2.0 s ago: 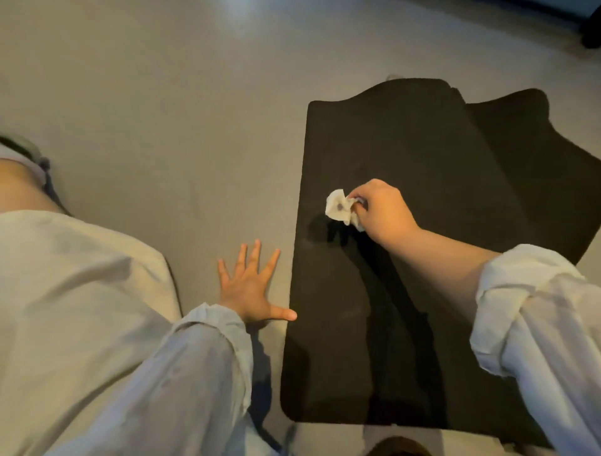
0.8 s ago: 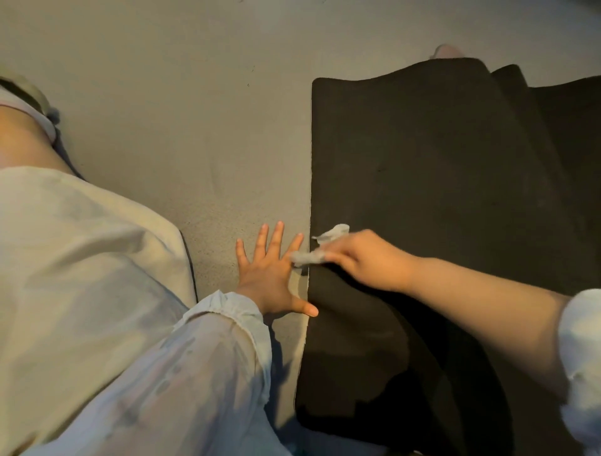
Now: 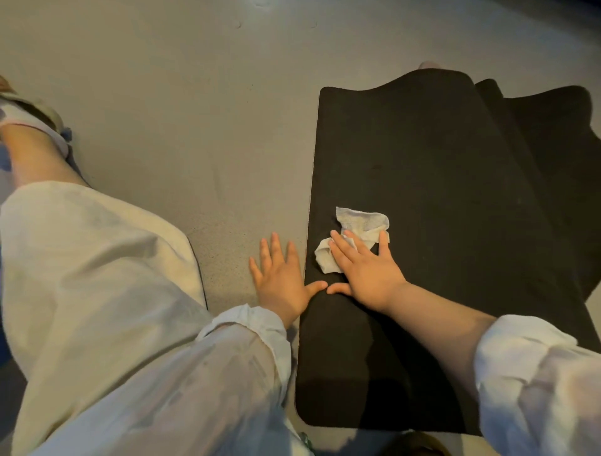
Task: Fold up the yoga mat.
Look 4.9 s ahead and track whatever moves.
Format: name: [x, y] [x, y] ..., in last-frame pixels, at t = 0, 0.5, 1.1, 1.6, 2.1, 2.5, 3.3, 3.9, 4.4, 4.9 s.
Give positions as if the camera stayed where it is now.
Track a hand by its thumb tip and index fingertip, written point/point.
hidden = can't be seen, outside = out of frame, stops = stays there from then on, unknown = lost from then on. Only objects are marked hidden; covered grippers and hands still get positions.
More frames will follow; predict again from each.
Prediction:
crumpled white wipe: [353, 236] [338, 196] [343, 201] [340, 192] [309, 219] [344, 207] [315, 336] [316, 286] [333, 242] [311, 356]
left hand: [324, 279]/[290, 235] [319, 281]/[292, 229] [302, 291]/[294, 233] [302, 292]/[287, 228] [300, 292]/[284, 228] [301, 291]/[285, 228] [299, 301]/[285, 230] stops
right hand: [324, 285]/[330, 238] [344, 204]/[335, 186] [337, 213]/[338, 201] [348, 198]/[340, 191] [316, 234]/[300, 232] [352, 209]/[348, 206] [332, 354]/[315, 348] [321, 303]/[310, 284] [329, 259]/[325, 245] [323, 407]/[309, 384]

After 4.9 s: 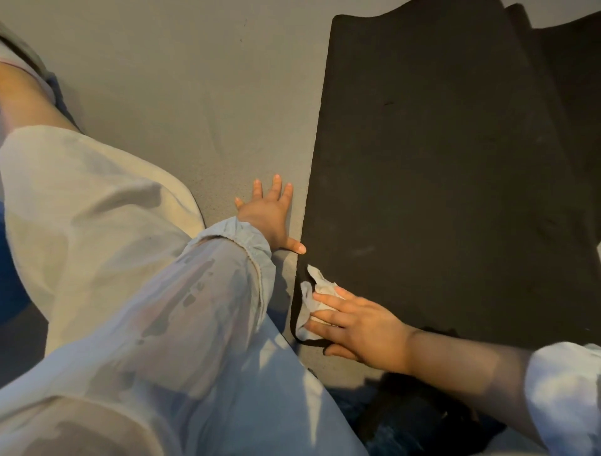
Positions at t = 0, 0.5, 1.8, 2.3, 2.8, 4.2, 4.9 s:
crumpled white wipe: [316, 302] [290, 270] [324, 302] [336, 228] [397, 117] [452, 101] [367, 307]
left hand: [305, 247]/[289, 180] [298, 225]/[288, 179] [299, 232]/[288, 181] [297, 233]/[288, 181] [296, 234]/[285, 185] [314, 266]/[340, 198] [316, 268]/[341, 197]
right hand: [329, 347]/[314, 328] [296, 308]/[288, 297] [364, 315]/[326, 296] [356, 251]/[331, 227] [414, 147]/[403, 120] [444, 125]/[448, 107] [385, 335]/[351, 316]

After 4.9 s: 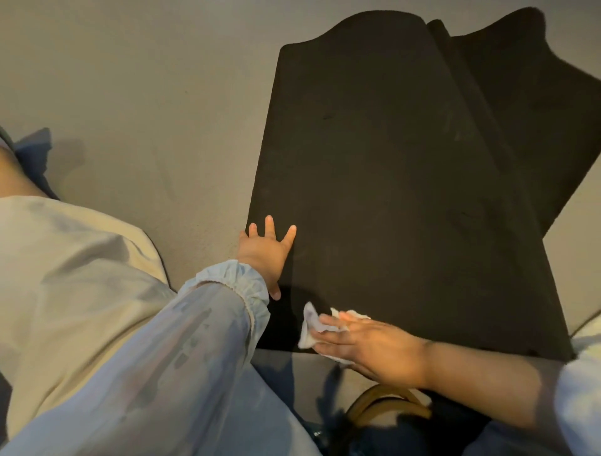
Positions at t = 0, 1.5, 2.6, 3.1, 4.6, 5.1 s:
crumpled white wipe: [325, 328] [384, 211] [336, 317] [394, 138] [402, 311] [384, 269]
left hand: [274, 296]/[291, 223] [277, 294]/[291, 222] [276, 294]/[291, 222] [275, 294]/[291, 222] [388, 282]/[392, 262] [383, 270]/[384, 255]
right hand: [345, 355]/[310, 339] [375, 193]/[368, 175] [329, 340]/[317, 322] [381, 138]/[389, 150] [414, 312]/[413, 307] [478, 271]/[516, 229]

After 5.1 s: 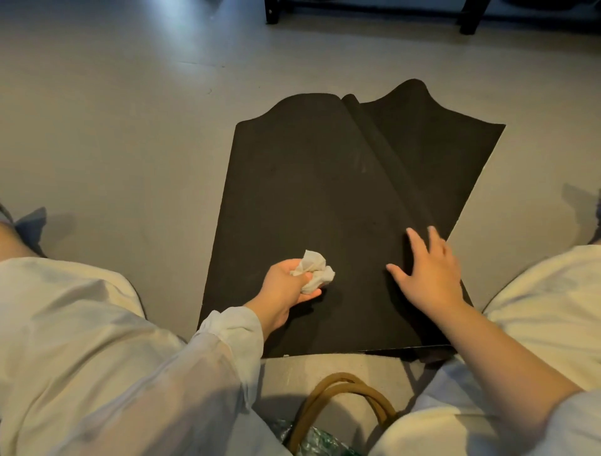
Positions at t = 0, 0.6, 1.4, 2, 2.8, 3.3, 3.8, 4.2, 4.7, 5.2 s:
crumpled white wipe: [314, 271] [302, 212] [338, 162] [359, 208] [352, 231] [351, 274] [351, 291] [363, 322] [392, 283] [388, 267]
left hand: [311, 271]/[314, 261] [301, 222]/[302, 220] [334, 176]/[330, 152] [371, 212]/[383, 219] [354, 240]/[373, 220] [343, 274]/[356, 257] [343, 309]/[348, 271] [353, 324]/[372, 313] [407, 310]/[393, 271] [359, 292]/[321, 260]
right hand: [387, 263]/[408, 228] [372, 242]/[367, 218] [387, 245]/[385, 228] [388, 245]/[388, 229] [388, 250]/[385, 227] [386, 246]/[385, 221] [383, 248]/[381, 221] [392, 245]/[389, 220] [407, 278]/[395, 257] [380, 272]/[393, 256]

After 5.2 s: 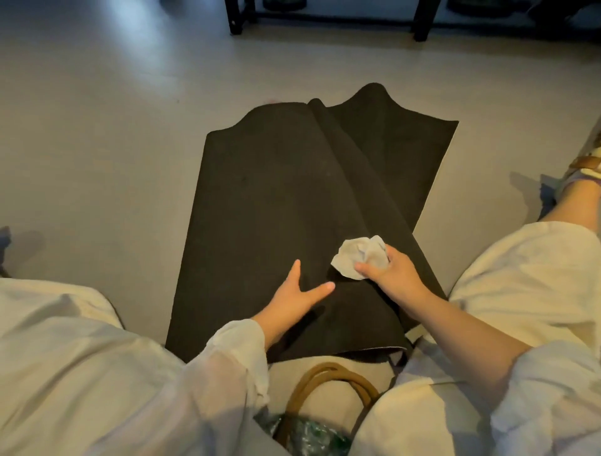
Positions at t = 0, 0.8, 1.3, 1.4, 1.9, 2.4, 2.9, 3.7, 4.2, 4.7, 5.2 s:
crumpled white wipe: [361, 257] [275, 298] [265, 193] [252, 176] [217, 209] [248, 237] [322, 288] [290, 248] [220, 186] [214, 206] [207, 287]
black yoga mat: [310, 221] [311, 218] [313, 229] [316, 233] [316, 223] [313, 228] [300, 220] [294, 217] [291, 217] stops
left hand: [334, 282]/[297, 255] [277, 247]/[268, 235] [254, 259]/[233, 224] [252, 260]/[232, 227] [254, 260]/[237, 228] [255, 275]/[244, 259] [288, 262]/[289, 266] [197, 277]/[177, 270] [202, 284]/[182, 252] [204, 286]/[190, 255] [195, 284]/[187, 256]
right hand: [353, 261]/[365, 246] [281, 289]/[284, 295] [276, 184]/[277, 195] [260, 166]/[258, 153] [213, 205]/[219, 201] [246, 234]/[247, 232] [331, 317]/[325, 312] [290, 243]/[300, 255] [222, 172]/[233, 179] [206, 216]/[204, 211] [204, 322]/[212, 328]

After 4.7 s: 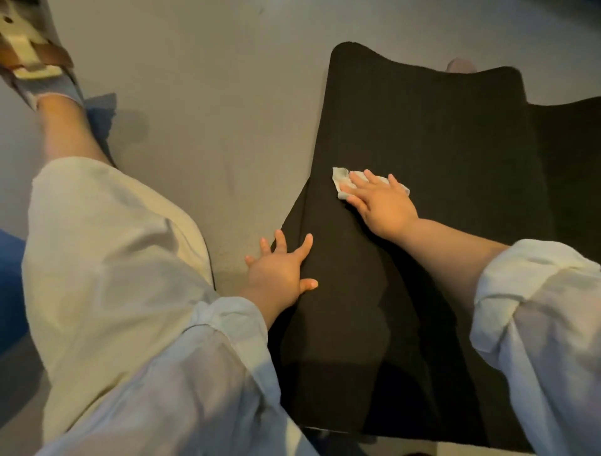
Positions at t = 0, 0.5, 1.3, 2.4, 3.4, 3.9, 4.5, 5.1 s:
crumpled white wipe: [362, 184] [334, 299] [385, 163] [399, 338] [425, 233] [498, 375] [520, 359] [512, 348]
black yoga mat: [441, 235] [441, 235] [441, 235] [441, 235] [441, 235] [451, 241] [453, 233] [430, 230]
left hand: [313, 278]/[309, 230] [306, 272]/[305, 231] [303, 271]/[307, 231] [305, 270]/[308, 230] [303, 269]/[306, 231] [332, 271]/[344, 229] [358, 390]/[432, 366] [336, 432]/[368, 348]
right hand: [349, 194]/[342, 183] [326, 351]/[318, 345] [370, 185]/[377, 158] [417, 358]/[392, 329] [415, 250]/[401, 230] [480, 397]/[482, 354] [484, 404]/[481, 341] [468, 403]/[497, 332]

